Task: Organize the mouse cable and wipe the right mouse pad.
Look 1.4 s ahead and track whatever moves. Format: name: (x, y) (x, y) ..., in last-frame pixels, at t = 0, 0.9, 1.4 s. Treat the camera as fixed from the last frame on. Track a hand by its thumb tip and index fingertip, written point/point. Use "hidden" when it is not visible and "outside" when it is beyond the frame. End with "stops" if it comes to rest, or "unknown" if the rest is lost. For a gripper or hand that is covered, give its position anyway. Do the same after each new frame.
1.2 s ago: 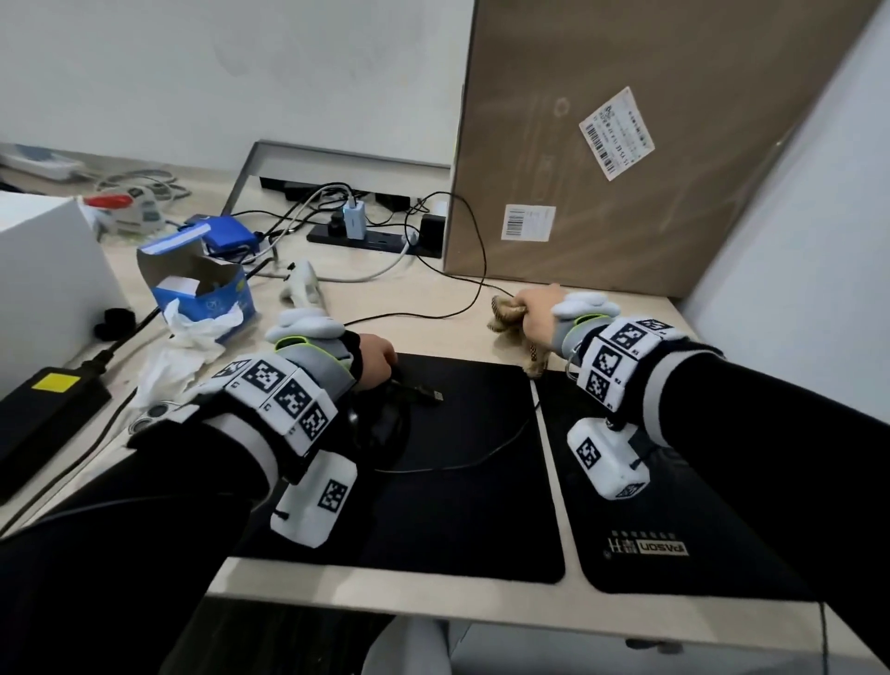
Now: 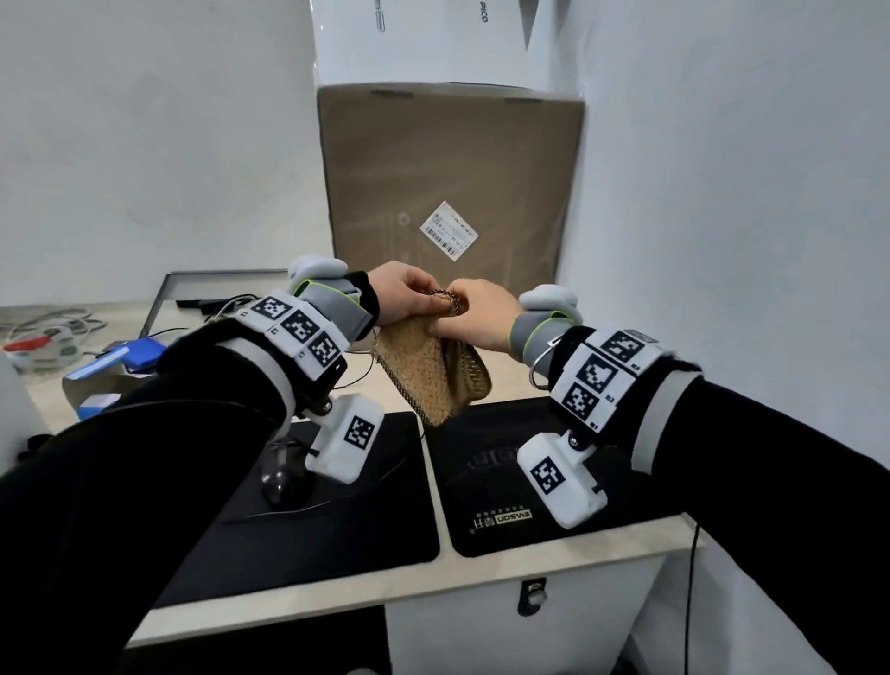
brown cleaning cloth: (431, 365) (494, 334) (502, 355)
left hand: (454, 302)/(443, 308) (450, 311)/(444, 313) (464, 364)/(466, 360)
right hand: (430, 325)/(440, 317) (551, 321)/(542, 325) (553, 353)/(539, 352)

